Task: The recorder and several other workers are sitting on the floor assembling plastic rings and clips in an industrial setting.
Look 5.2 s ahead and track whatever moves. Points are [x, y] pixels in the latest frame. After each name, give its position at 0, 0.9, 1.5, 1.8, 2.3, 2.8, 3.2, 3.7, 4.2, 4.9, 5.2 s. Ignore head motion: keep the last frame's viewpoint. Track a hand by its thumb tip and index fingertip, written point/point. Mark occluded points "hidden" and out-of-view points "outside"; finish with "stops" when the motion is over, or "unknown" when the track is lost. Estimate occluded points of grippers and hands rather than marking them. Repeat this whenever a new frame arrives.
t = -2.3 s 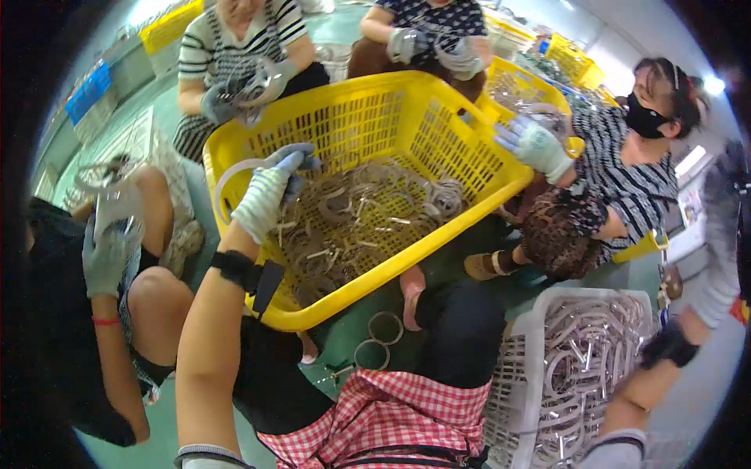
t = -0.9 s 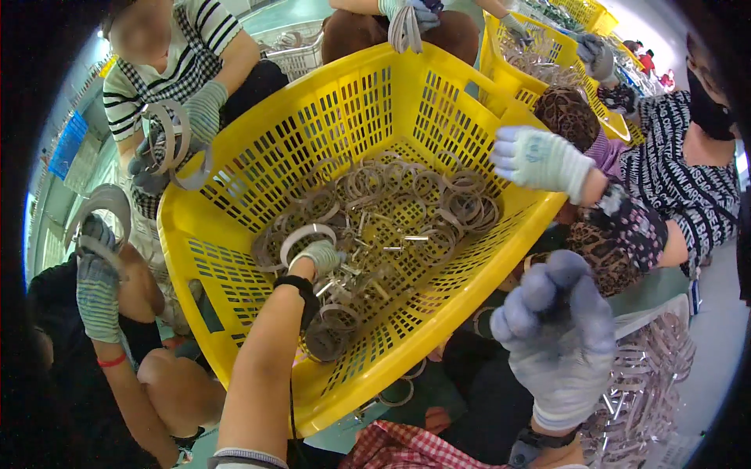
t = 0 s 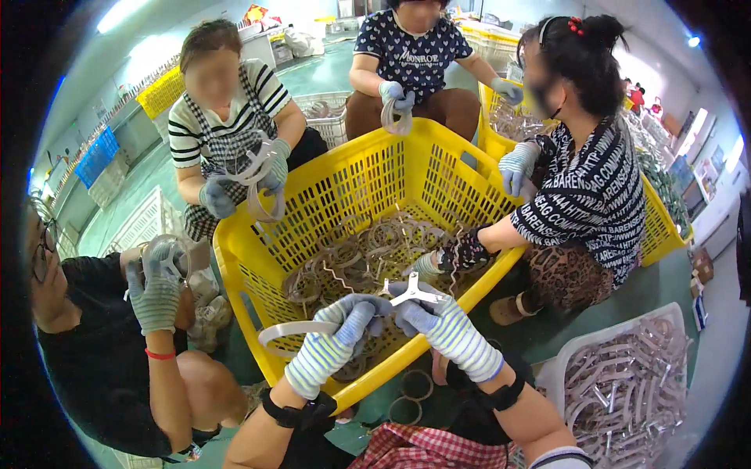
pale plastic ring: [299, 338] [300, 344] [373, 315] [367, 298] [313, 283] [338, 295] [342, 289] [361, 267] [361, 277] [364, 290] [368, 295]
three-pronged metal clip: [413, 292] [456, 288] [438, 306] [452, 298] [387, 312] [388, 308] [398, 296] [394, 300] [389, 304] [379, 319] [378, 312]
left hand: [366, 300]/[379, 308] [368, 344]/[380, 336] [386, 367]/[384, 344] [341, 337]/[345, 332] [272, 281]/[295, 280] [320, 326]/[324, 313] [333, 335]/[322, 308] [353, 337]/[309, 270] [368, 345]/[319, 282] [356, 350]/[322, 282] [357, 348]/[333, 304]
right hand: [403, 311]/[393, 297] [419, 300]/[416, 305] [410, 314]/[399, 324] [422, 312]/[414, 312] [408, 337]/[404, 310] [415, 331]/[410, 307] [425, 317]/[423, 291] [403, 311]/[394, 323] [386, 326]/[389, 340] [389, 332]/[368, 349] [386, 330]/[370, 339]

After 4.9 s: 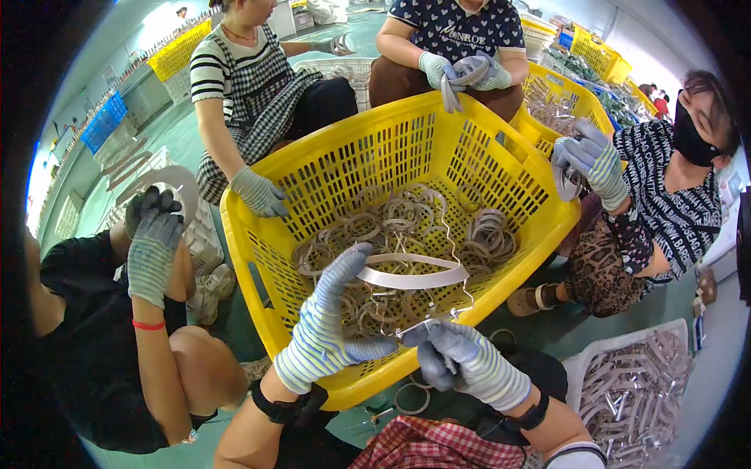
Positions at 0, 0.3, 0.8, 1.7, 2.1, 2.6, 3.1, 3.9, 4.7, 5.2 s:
pale plastic ring: [412, 272] [416, 279] [410, 265] [427, 273] [422, 291] [419, 294] [425, 279] [427, 298] [585, 232] [586, 244]
three-pronged metal clip: [425, 308] [424, 299] [422, 295] [425, 285] [431, 305] [420, 301] [429, 297] [422, 308] [584, 243] [597, 250]
left hand: [396, 345]/[363, 260] [397, 342]/[376, 288] [388, 330]/[359, 256] [388, 312]/[369, 266] [394, 334]/[372, 264] [397, 347]/[386, 295] [392, 327]/[382, 282] [408, 345]/[402, 295] [327, 294]/[328, 294] [329, 307]/[322, 280]
right hand: [438, 325]/[407, 342] [436, 322]/[409, 331] [438, 311]/[409, 326] [438, 307]/[409, 314] [450, 319]/[399, 339] [425, 330]/[414, 326] [448, 318]/[411, 330] [423, 332]/[416, 330] [598, 261]/[559, 250] [617, 276]/[581, 267]

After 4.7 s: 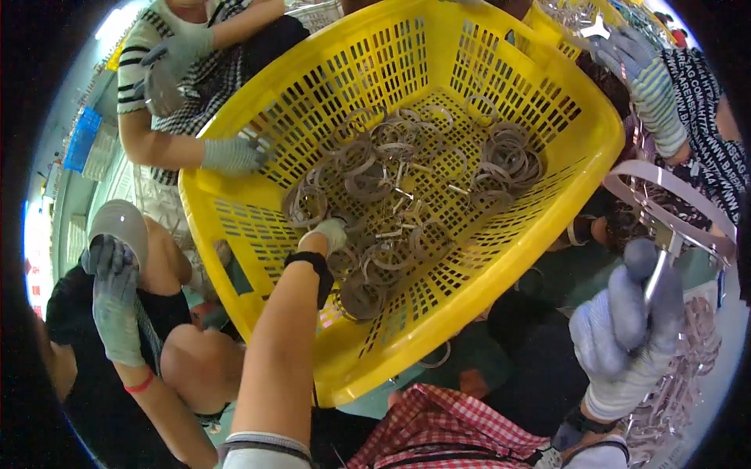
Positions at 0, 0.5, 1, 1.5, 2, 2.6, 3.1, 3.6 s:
pale plastic ring: [671, 209] [655, 207] [617, 187] [552, 257] [535, 297] [559, 277] [468, 320] [480, 297]
three-pronged metal clip: [669, 229] [671, 223] [616, 211] [548, 258] [526, 303] [555, 276] [464, 324] [465, 296]
pale plastic ring: hidden hidden hidden hidden hidden [385, 294] [300, 276] [362, 283]
bunch of pale plastic rings: hidden hidden hidden [447, 266] [310, 303] [307, 305] [239, 278] [284, 294]
left hand: [333, 241]/[335, 240] [339, 253]/[327, 225] [359, 243]/[358, 236] [448, 345]/[458, 307] [353, 323]/[371, 293] [291, 334]/[323, 286] [227, 299]/[266, 279] [339, 372]/[331, 337]
right hand: [682, 265]/[628, 232] [690, 273]/[648, 248] [635, 243]/[577, 231] [479, 294]/[476, 244] [484, 311]/[449, 278] [503, 289]/[493, 249] [481, 338]/[486, 300] [501, 312]/[505, 279]

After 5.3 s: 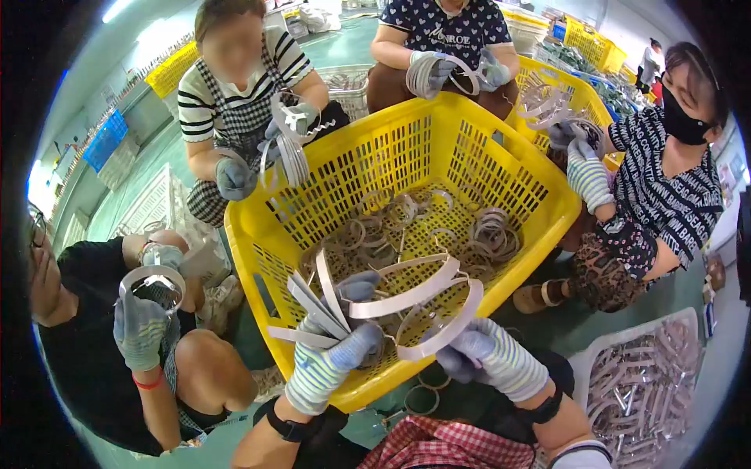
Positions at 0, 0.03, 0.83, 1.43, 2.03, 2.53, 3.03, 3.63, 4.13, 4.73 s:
pale plastic ring: [440, 319] [439, 318] [427, 312] [428, 310] [482, 317] [503, 303] [455, 299] [441, 312] [447, 312] [456, 307]
three-pronged metal clip: [438, 324] [437, 322] [427, 309] [429, 308] [489, 317] [500, 314] [459, 300] [433, 311] [438, 314] [446, 310]
pale plastic ring: [405, 286] [404, 284] [405, 278] [409, 288] [494, 298] [528, 283] [457, 279] [411, 306] [417, 301] [427, 297]
pale plastic ring: [331, 290] [332, 290] [322, 284] [325, 285] [367, 292] [411, 305] [364, 261] [365, 288] [379, 286] [385, 286]
bunch of pale plastic rings: [310, 314] [310, 314] [300, 312] [301, 317] [321, 308] [307, 332] [287, 294] [284, 304] [292, 307] [289, 319]
left hand: [378, 334]/[361, 282] [379, 333]/[361, 283] [376, 325]/[357, 285] [378, 323]/[371, 300] [363, 321]/[363, 271] [386, 329]/[398, 312] [342, 301]/[345, 295] [334, 311]/[346, 314] [348, 324]/[351, 317] [357, 351]/[359, 309]
right hand: [454, 329]/[441, 346] [454, 326]/[440, 343] [441, 321]/[421, 336] [436, 326]/[427, 327] [442, 335]/[440, 310] [451, 309]/[438, 315] [441, 323]/[443, 300] [455, 333]/[455, 310] [456, 332]/[458, 314] [465, 327]/[466, 308]

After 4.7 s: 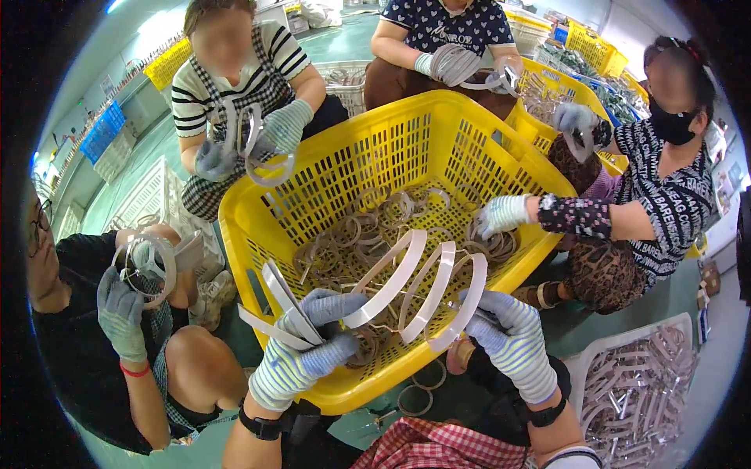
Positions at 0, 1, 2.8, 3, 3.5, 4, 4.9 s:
pale plastic ring: [459, 304] [451, 305] [431, 304] [426, 308] [434, 321] hidden [685, 397]
three-pronged metal clip: [448, 307] [443, 311] [438, 302] [433, 306] [449, 327] hidden [684, 400]
pale plastic ring: [428, 293] [423, 290] [411, 281] [399, 285] [417, 304] hidden [691, 394]
pale plastic ring: [386, 279] [391, 272] [384, 258] [372, 260] [397, 284] hidden [696, 391]
bunch of pale plastic rings: [283, 312] [281, 305] [286, 300] [270, 305] [261, 285] [286, 230] hidden
left hand: [355, 348]/[358, 303] [356, 318]/[356, 299] [365, 303]/[359, 266] [348, 304]/[346, 277] [336, 282]/[340, 254] [311, 258]/[317, 234] [312, 276]/[319, 250]
right hand: [467, 325]/[468, 305] [474, 309]/[459, 310] [458, 311]/[453, 321] [449, 320]/[443, 327] [461, 350]/[458, 332] unknown

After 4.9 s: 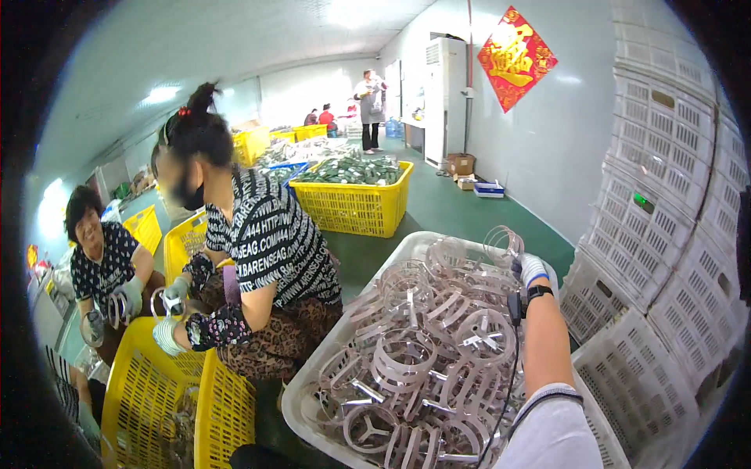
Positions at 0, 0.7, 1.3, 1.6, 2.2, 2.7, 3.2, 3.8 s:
three-pronged metal clip: hidden hidden hidden hidden hidden [180, 454] outside outside
left hand: outside outside/[121, 450] outside unknown
right hand: [519, 255]/[519, 260] [506, 182]/[505, 162] [88, 366]/[87, 381] [142, 414]/[144, 426] [242, 466]/[240, 464] [157, 443]/[170, 450] [130, 449]/[144, 457] outside

